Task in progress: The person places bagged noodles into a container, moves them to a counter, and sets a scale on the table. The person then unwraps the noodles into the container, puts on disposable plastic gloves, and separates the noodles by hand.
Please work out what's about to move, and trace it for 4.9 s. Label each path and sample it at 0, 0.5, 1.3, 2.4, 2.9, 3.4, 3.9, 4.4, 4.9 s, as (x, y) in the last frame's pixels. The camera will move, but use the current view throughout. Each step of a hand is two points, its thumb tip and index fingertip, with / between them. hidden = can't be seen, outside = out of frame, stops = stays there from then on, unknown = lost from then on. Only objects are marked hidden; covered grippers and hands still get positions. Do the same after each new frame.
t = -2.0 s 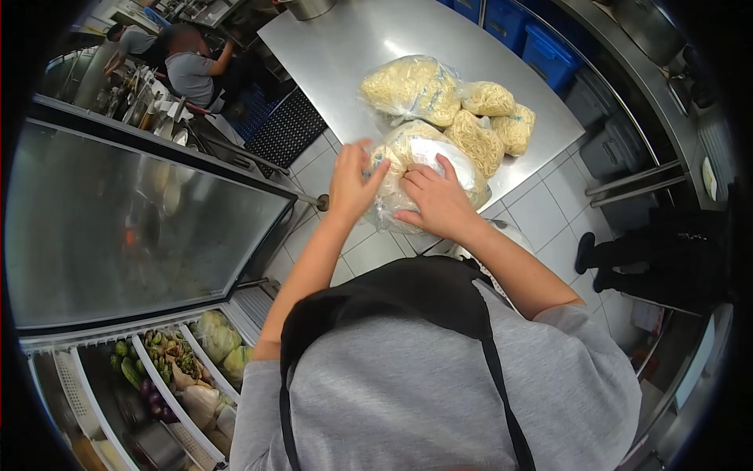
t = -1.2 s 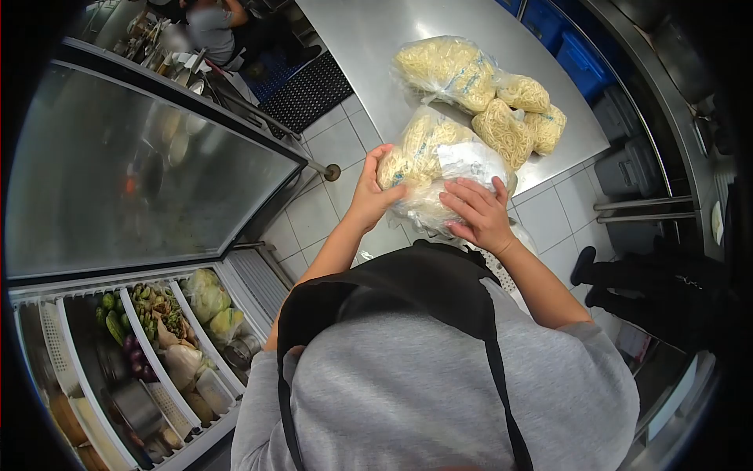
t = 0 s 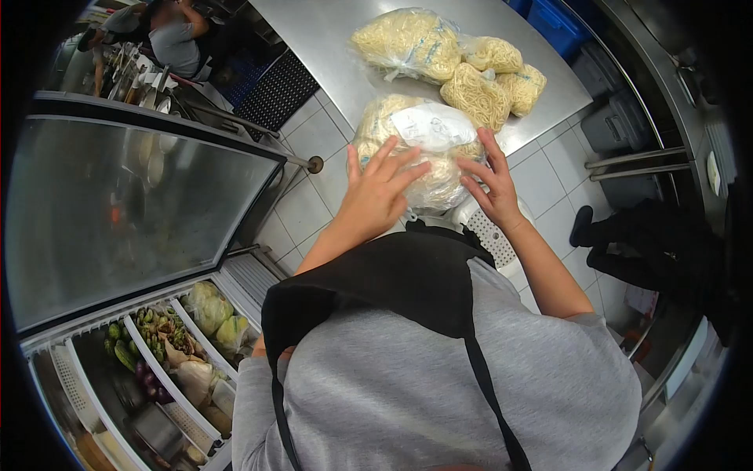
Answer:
large noodle bag with white label: (418, 151) (418, 149) (410, 138) stops
glass refrigerator door: (135, 218) (135, 218) (111, 215) (118, 240) (136, 340) hidden hidden hidden hidden
left hand: (399, 193)/(425, 163) (411, 204)/(415, 153) (177, 127)/(168, 104) (240, 169)/(229, 175) (307, 289)/(303, 291) (344, 280)/(342, 280) (458, 306)/(454, 303) (537, 334)/(533, 330) (594, 355)/(591, 352)
right hand: (461, 179)/(459, 157) (464, 177)/(472, 168) (452, 182)/(465, 162) (450, 180)/(462, 158) (476, 274)/(486, 257) (489, 354)/(497, 351) (494, 412)/(493, 413) (486, 425)/(483, 423) (525, 451)/(520, 450)

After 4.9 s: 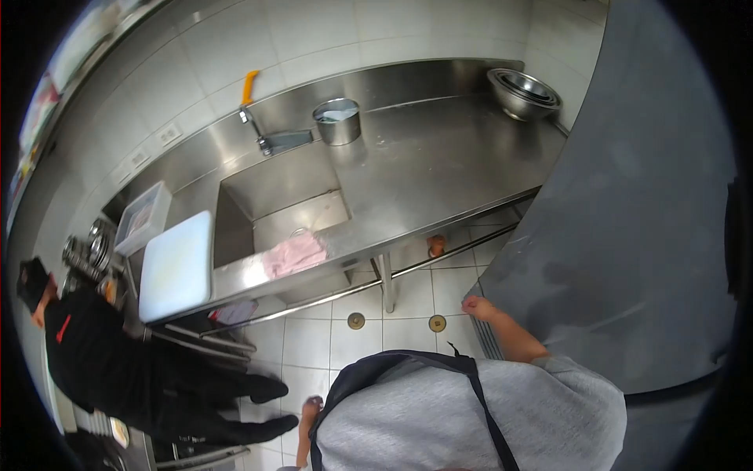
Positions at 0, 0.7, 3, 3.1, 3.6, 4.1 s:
left hand: (321, 393)/(323, 394) (346, 338)/(345, 341) (370, 398)/(368, 404) (375, 419)/(375, 424) outside outside
right hand: (460, 311)/(465, 309) (425, 168)/(418, 168) (425, 109)/(432, 102) (380, 117)/(381, 109) (169, 332)/(161, 326) (130, 446)/(129, 445)

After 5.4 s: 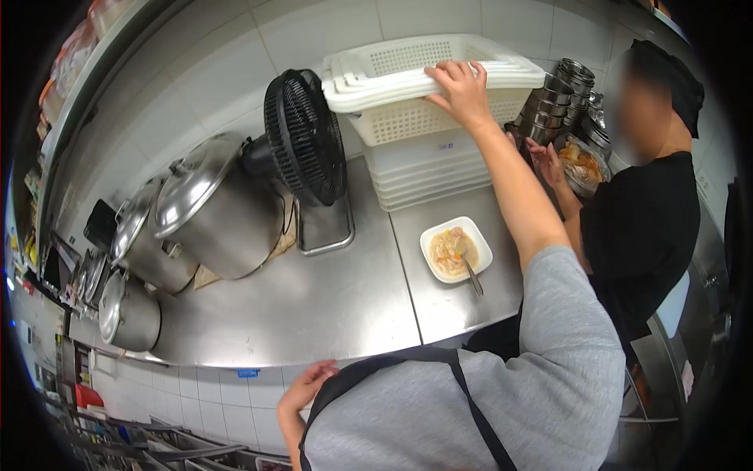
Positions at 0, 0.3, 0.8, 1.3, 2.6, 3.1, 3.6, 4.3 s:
stack of white perforated baskets: (429, 85) (432, 86) (439, 114) (418, 227) (273, 307) stops
clear rectangular plastic container: (426, 147) (426, 147) (426, 147) (426, 147) (426, 147) (426, 147) (432, 130) (439, 122)
left hand: (330, 370)/(330, 357) (316, 202)/(325, 187) (338, 92)/(350, 91) (259, 218)/(293, 198) (185, 311)/(170, 299) (371, 125)/(355, 126) (365, 109)/(378, 120) (374, 83)/(389, 96)
right hand: (428, 93)/(429, 68) (435, 93)/(446, 69) (475, 129)/(494, 92) (477, 316)/(528, 229) (350, 279)/(349, 257) (504, 99)/(512, 100) (484, 103)/(496, 108) (495, 88)/(500, 89)

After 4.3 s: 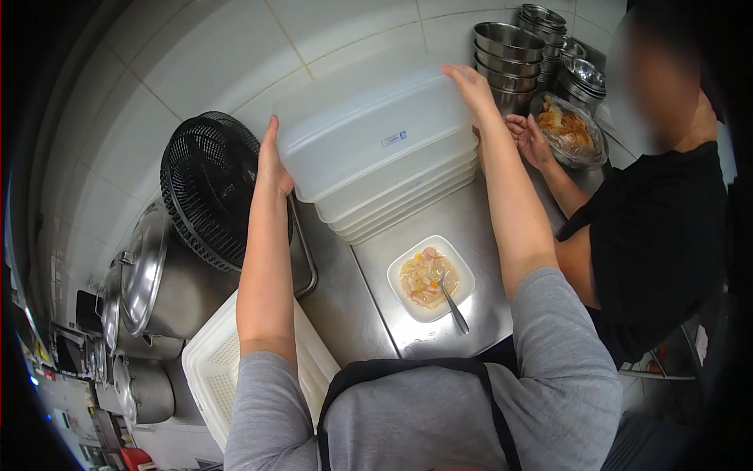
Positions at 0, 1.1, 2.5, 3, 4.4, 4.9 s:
stack of white perforated baskets: (253, 371) (253, 371) (253, 371) (253, 371) (249, 438) (271, 187)
clear rectangular plastic container: (374, 132) outside outside outside stops

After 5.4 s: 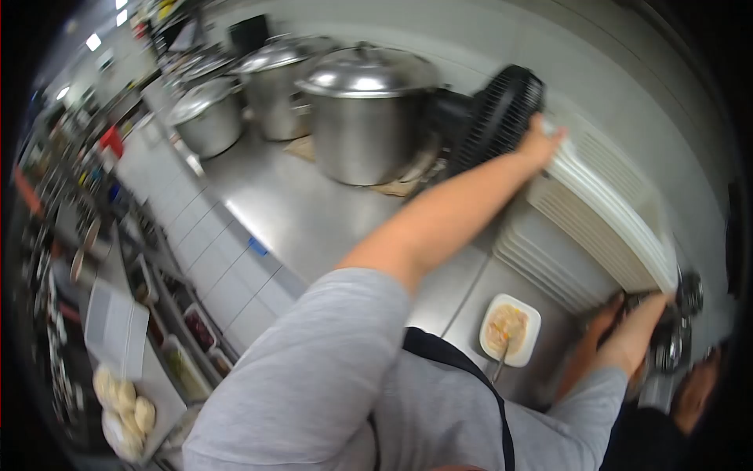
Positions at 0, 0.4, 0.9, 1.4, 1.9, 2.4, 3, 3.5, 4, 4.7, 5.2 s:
small noodle bag: (145, 414) (145, 414) (145, 414) (145, 414) (139, 411) (154, 416) (114, 387) (99, 345) stops
small noodle bag: (126, 394) (126, 394) (126, 394) (126, 394) (126, 394) (129, 395) (73, 368) (88, 332) (81, 335) stops
small noodle bag: (132, 424) (132, 424) (132, 424) (132, 424) (132, 424) (132, 424) (132, 424) (130, 418) (111, 344) (123, 317) (123, 317)
stack of white perforated baskets: (602, 212) (564, 220) hidden hidden hidden hidden hidden hidden hidden hidden hidden
clear rectangular plastic container: (116, 330) (116, 330) (116, 330) (116, 330) (115, 333) (95, 339) (95, 339) (95, 339) (95, 339) (128, 325) (133, 318)
left hand: (563, 128)/(538, 111) (409, 283)/(431, 240) (138, 369)/(128, 361) (131, 392)/(114, 395) (130, 401)/(117, 415) (140, 407)/(141, 440) (98, 390)/(105, 399) (132, 417)/(122, 419) (87, 372)/(85, 382) (117, 437)/(116, 456) (137, 440)/(140, 443)
right hand: (676, 263)/(672, 251) (644, 301)/(648, 294) (326, 131)/(322, 119) (110, 272)/(108, 272) (110, 310)/(103, 306) (126, 402)/(123, 406) (63, 350)/(66, 352) (88, 331)/(87, 329) (95, 312)/(94, 308) (112, 293)/(106, 292) (88, 347)/(80, 350)

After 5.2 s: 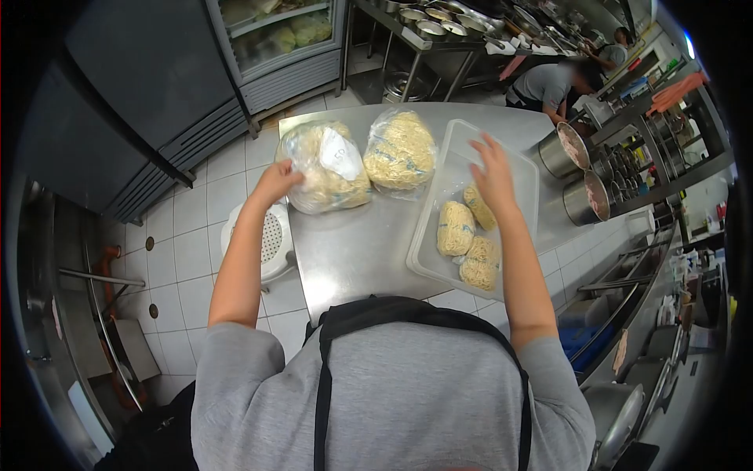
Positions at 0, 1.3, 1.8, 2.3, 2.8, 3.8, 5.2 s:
large noodle bag with white label: (326, 167) (325, 207) (481, 209) (481, 243) (531, 298) (627, 312) (652, 273)
large noodle bag with blue print: (400, 152) (526, 151) (530, 199) (532, 202) (572, 250) (657, 300) (668, 270)
clear rectangular plastic container: (473, 212) (473, 212) (473, 212) (482, 225) (512, 269) (621, 310) (652, 275)
left hand: (301, 174)/(300, 171) (296, 203)/(302, 206) (462, 151)/(466, 156) (481, 192)/(473, 180) (529, 256)/(529, 251) (643, 280)/(644, 276) (642, 240)/(638, 239)
right hand: (474, 164)/(476, 140) (574, 137)/(578, 136) (558, 236)/(571, 231) (534, 273)/(539, 272) (572, 316)/(572, 316) (639, 337)/(638, 341) (662, 288)/(661, 291)

